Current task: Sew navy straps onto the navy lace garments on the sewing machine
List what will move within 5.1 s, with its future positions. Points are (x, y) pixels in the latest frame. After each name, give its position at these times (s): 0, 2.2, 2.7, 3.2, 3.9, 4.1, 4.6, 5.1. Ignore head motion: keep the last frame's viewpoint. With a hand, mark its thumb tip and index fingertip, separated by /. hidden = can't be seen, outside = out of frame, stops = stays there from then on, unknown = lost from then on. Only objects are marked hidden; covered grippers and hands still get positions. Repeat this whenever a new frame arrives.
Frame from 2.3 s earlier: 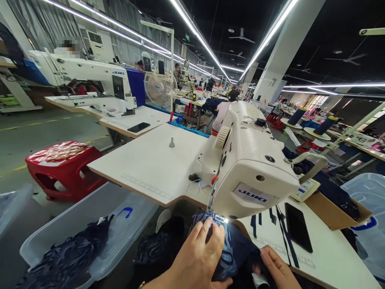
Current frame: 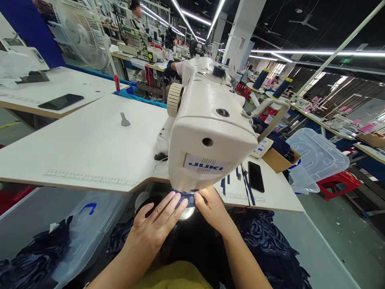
navy lace garment: (187, 201) (213, 256) (230, 232) (196, 233) (179, 246) (180, 248) (184, 249) (188, 246)
left hand: (167, 217)/(188, 203) (186, 251)/(175, 257) unknown
right hand: (197, 193)/(186, 190) (262, 245)/(248, 244) (310, 204)/(306, 204) (250, 203)/(249, 198) (190, 224)/(183, 221) (188, 223)/(184, 226) (193, 231)/(183, 222) (198, 229)/(192, 215)

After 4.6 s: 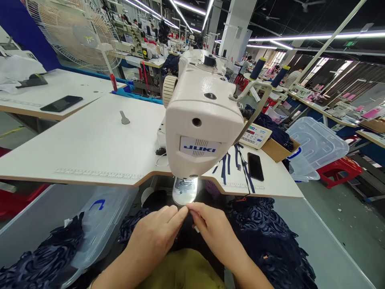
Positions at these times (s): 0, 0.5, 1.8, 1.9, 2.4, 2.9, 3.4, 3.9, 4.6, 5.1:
navy lace garment: (186, 229) (190, 227) (166, 217) (165, 216) (162, 216) (158, 217) (188, 202) (188, 195) (188, 191) (187, 191)
left hand: (180, 219)/(187, 209) (185, 221)/(187, 214) (196, 227)/(193, 235) (195, 227)/(195, 233) (192, 230)/(195, 226) (193, 229)/(195, 222) (183, 197)/(183, 193) (181, 210)/(193, 200) (189, 202)/(193, 188) (189, 202)/(193, 188)
right hand: (194, 214)/(185, 206) (199, 212)/(193, 201) (197, 223)/(187, 223) (196, 221)/(189, 221) (200, 222)/(199, 223) (203, 222)/(199, 227) (191, 193)/(190, 191) (196, 181)/(195, 181) (195, 172)/(190, 171) (195, 173)/(190, 174)

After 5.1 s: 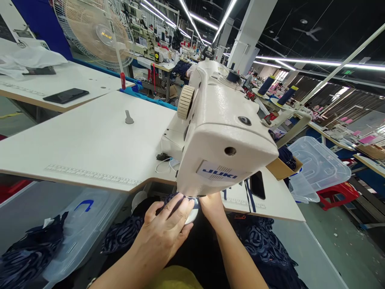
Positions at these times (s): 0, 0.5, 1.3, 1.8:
navy lace garment: (189, 207) (190, 206) (179, 223) (168, 233)
left hand: (191, 221)/(196, 206) (189, 220)/(193, 205) (170, 222)/(161, 201) (124, 225)/(123, 213)
right hand: (198, 187)/(193, 188) (197, 187)/(193, 185) (213, 206)/(207, 206) (236, 220)/(232, 217)

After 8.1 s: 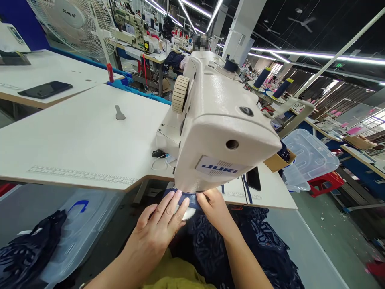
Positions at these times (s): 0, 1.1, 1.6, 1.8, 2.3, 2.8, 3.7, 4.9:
navy lace garment: (191, 210) (195, 210) (206, 230) (182, 230) (187, 245) (191, 242) (192, 235) (191, 237)
left hand: (184, 219)/(188, 201) (186, 220)/(188, 201) (152, 214)/(159, 212) (127, 201)/(133, 187) (167, 224)/(187, 210) (170, 225)/(190, 209) (167, 219)/(188, 200) (169, 228)/(183, 224)
right hand: (199, 192)/(198, 203) (201, 198)/(199, 194) (216, 208)/(214, 210) (195, 203)/(194, 211) (191, 202)/(190, 212) (201, 193)/(199, 193) (200, 188)/(196, 187) (232, 186)/(231, 185)

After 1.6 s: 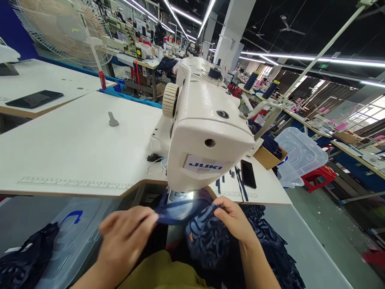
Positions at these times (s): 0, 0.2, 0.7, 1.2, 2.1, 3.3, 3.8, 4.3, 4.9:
navy lace garment: (202, 229) (178, 230) (183, 244) (188, 241) (189, 235) (187, 236) (193, 227) (187, 229) (191, 226)
navy strap: hidden hidden hidden hidden hidden (230, 169) (231, 175) (212, 186) (206, 188)
left hand: (148, 217)/(155, 215) (123, 206)/(128, 192) (163, 225)/(182, 210) (166, 226)/(185, 209) (163, 220)/(183, 201) (165, 229)/(179, 225) (185, 223)/(189, 208) (167, 228)/(182, 216) (170, 227)/(190, 217)
right hand: (211, 207)/(209, 209) (190, 203)/(190, 212) (186, 202)/(186, 213) (195, 193)/(194, 193) (195, 189)/(191, 188) (228, 186)/(227, 185) (229, 186)/(228, 186) (198, 193)/(193, 192) (191, 196)/(193, 193)

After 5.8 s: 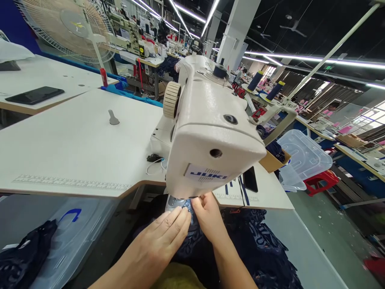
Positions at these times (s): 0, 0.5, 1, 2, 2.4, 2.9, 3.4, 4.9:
navy lace garment: (191, 233) (192, 232) (195, 229) (197, 229) (196, 229) (195, 229) (196, 230) (181, 220)
left hand: (177, 234)/(192, 221) (176, 231)/(192, 220) (187, 222)/(191, 208) (190, 217)/(193, 203) (189, 218)/(190, 205) stops
right hand: (194, 196)/(193, 198) (194, 196)/(192, 197) (192, 190)/(185, 194) (191, 189)/(186, 191) (191, 189)/(183, 187) (191, 188)/(187, 188) unknown

